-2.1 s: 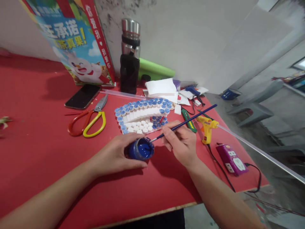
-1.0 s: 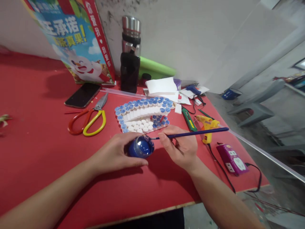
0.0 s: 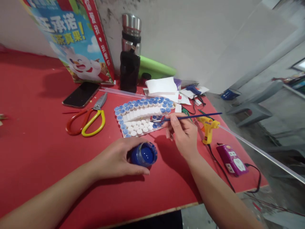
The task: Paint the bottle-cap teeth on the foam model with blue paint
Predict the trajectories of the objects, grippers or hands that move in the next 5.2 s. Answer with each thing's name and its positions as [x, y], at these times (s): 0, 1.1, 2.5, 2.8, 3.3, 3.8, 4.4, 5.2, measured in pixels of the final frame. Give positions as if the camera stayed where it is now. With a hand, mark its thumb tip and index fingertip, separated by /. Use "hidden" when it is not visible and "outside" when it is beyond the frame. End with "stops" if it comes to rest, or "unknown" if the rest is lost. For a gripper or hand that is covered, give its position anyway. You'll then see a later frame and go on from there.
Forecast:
blue paintbrush: [186, 117] [183, 116] [174, 116] stops
left hand: [149, 173]/[152, 147] [147, 181]/[152, 153] [149, 178]/[153, 153] stops
right hand: [172, 116]/[167, 120] [165, 116]/[163, 119] [160, 118]/[158, 121] [162, 118]/[160, 119] stops

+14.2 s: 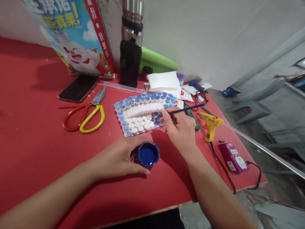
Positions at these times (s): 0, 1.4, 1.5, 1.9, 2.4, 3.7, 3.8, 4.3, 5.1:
blue paintbrush: [178, 111] [177, 110] [178, 111] [177, 111] [177, 111] [183, 111] [188, 110] [181, 112] [178, 113]
right hand: [164, 112]/[162, 116] [162, 113]/[162, 116] [162, 112]/[162, 116] [162, 113]/[161, 117] [162, 114]/[161, 117] [165, 110]/[166, 116] [168, 109]/[169, 116] [164, 112]/[162, 117] [162, 113]/[161, 116]

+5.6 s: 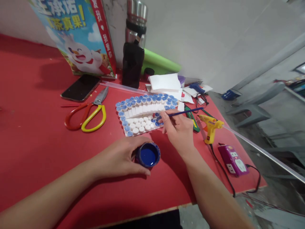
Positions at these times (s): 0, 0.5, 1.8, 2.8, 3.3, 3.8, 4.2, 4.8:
blue paintbrush: [178, 113] [182, 112] [182, 112] [183, 112] [182, 112] [183, 112] [185, 111] [180, 113]

